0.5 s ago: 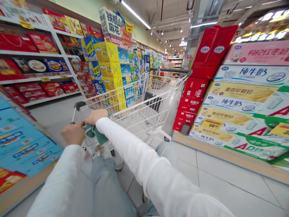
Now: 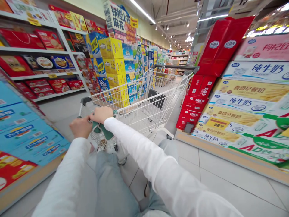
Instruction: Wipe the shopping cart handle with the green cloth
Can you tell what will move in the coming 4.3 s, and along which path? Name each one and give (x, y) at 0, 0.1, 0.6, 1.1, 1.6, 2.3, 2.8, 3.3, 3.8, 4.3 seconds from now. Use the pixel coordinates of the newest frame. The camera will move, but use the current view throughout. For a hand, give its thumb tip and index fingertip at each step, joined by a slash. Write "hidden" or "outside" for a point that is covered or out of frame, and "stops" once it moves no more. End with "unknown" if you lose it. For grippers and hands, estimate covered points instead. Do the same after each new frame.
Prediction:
green cloth: (103, 128) (103, 127) (109, 124) (107, 123) (110, 125) (113, 118) (114, 116) (117, 116) (121, 113) (127, 111)
white wire shopping cart: (138, 108) (137, 109) (137, 107) (138, 107) (144, 109) (142, 103) (140, 101) (137, 101) stops
left hand: (92, 118)/(88, 118) (91, 117)/(88, 118) (95, 118)/(88, 117) (95, 120)/(89, 120) (97, 120)/(92, 123) (97, 113)/(94, 117) (97, 113)/(94, 116) (96, 113)/(94, 116) (95, 114)/(94, 116) (93, 113)/(91, 116)
right hand: (91, 114)/(96, 114) (91, 114)/(96, 114) (95, 116)/(100, 114) (96, 111)/(101, 110) (99, 112)/(104, 112) (101, 110)/(105, 110) (105, 106)/(108, 106) (107, 105)/(110, 106) (111, 103)/(113, 104) (119, 101)/(121, 102)

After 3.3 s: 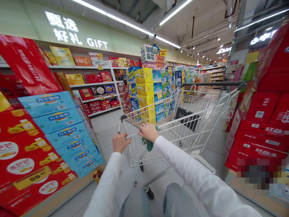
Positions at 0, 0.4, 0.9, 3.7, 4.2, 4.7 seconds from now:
green cloth: (148, 142) (153, 139) (159, 137) (150, 137) stops
right hand: (139, 129)/(142, 129) (143, 127)/(145, 128) (151, 124)/(152, 126) (143, 125)/(145, 126) stops

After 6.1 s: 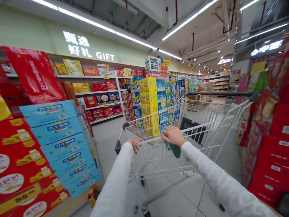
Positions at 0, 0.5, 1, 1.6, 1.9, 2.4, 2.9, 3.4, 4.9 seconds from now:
green cloth: (174, 148) (168, 145) (168, 147) (167, 147) (170, 150) (182, 143) (154, 155) (188, 141) (200, 137)
left hand: (143, 144)/(142, 147) (146, 142)/(143, 148) (147, 141)/(145, 152) (149, 149)/(146, 154) (148, 150)/(145, 153) (147, 149)/(145, 153) (142, 151)/(142, 152) (143, 149)/(146, 153) (144, 147)/(143, 147)
right hand: (161, 134)/(164, 136) (164, 130)/(166, 134) (163, 132)/(165, 134) (163, 133)/(164, 135) (160, 131)/(164, 135) (171, 128)/(173, 131) (144, 140)/(147, 140) (180, 129)/(182, 131) (193, 123)/(193, 124)

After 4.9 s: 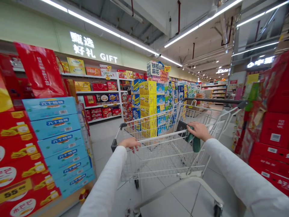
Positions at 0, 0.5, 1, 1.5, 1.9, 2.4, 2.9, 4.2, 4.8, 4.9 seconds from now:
green cloth: (195, 141) (193, 140) (150, 151) (161, 148) (184, 143) (206, 138) (186, 143) (150, 156) (182, 144) (194, 140)
right hand: (189, 127)/(189, 128) (187, 125)/(188, 128) (144, 135)/(146, 136) (153, 136)/(155, 136) (176, 129)/(178, 131) (199, 123)/(200, 126) (180, 126)/(181, 130) (147, 137)/(148, 139) (178, 130)/(179, 132) (189, 127)/(190, 129)

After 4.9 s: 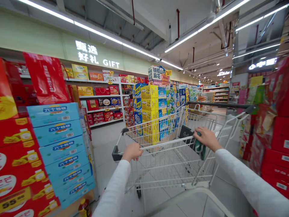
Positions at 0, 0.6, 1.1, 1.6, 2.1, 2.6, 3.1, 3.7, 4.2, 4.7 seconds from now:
green cloth: (200, 146) (194, 149) (156, 160) (187, 154) (143, 162) (156, 162) (194, 145) (135, 166) (190, 150) (174, 158)
white wire shopping cart: (174, 142) (176, 143) (177, 148) (178, 149) (173, 149) (173, 148) (174, 147) (175, 150) (174, 149) (173, 152)
left hand: (141, 152)/(140, 156) (141, 152)/(140, 157) (145, 153)/(142, 156) (129, 160)/(126, 159) (124, 156)/(127, 162) (122, 154)/(124, 160) (127, 156)/(126, 164) (127, 156)/(127, 164) (123, 155)/(122, 162) (124, 161)/(124, 167)
right hand: (194, 132)/(195, 134) (185, 133)/(186, 136) (151, 155)/(150, 146) (189, 151)/(199, 152) (141, 168)/(143, 159) (161, 161)/(157, 153) (190, 148)/(198, 143) (140, 171)/(133, 165) (192, 151)/(193, 144) (169, 158)/(175, 153)

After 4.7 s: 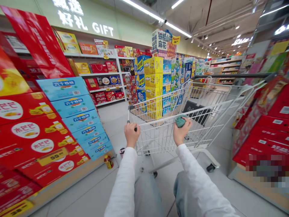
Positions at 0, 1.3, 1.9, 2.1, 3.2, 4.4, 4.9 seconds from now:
green cloth: (180, 122) (178, 124) (221, 114) (218, 112) (195, 119) (202, 120) (200, 123)
right hand: (176, 122)/(181, 118) (179, 125)/(174, 126) (221, 114)/(219, 109) (216, 109)/(221, 107) (201, 123)/(195, 124) (207, 125)/(201, 125) (193, 124)/(198, 120)

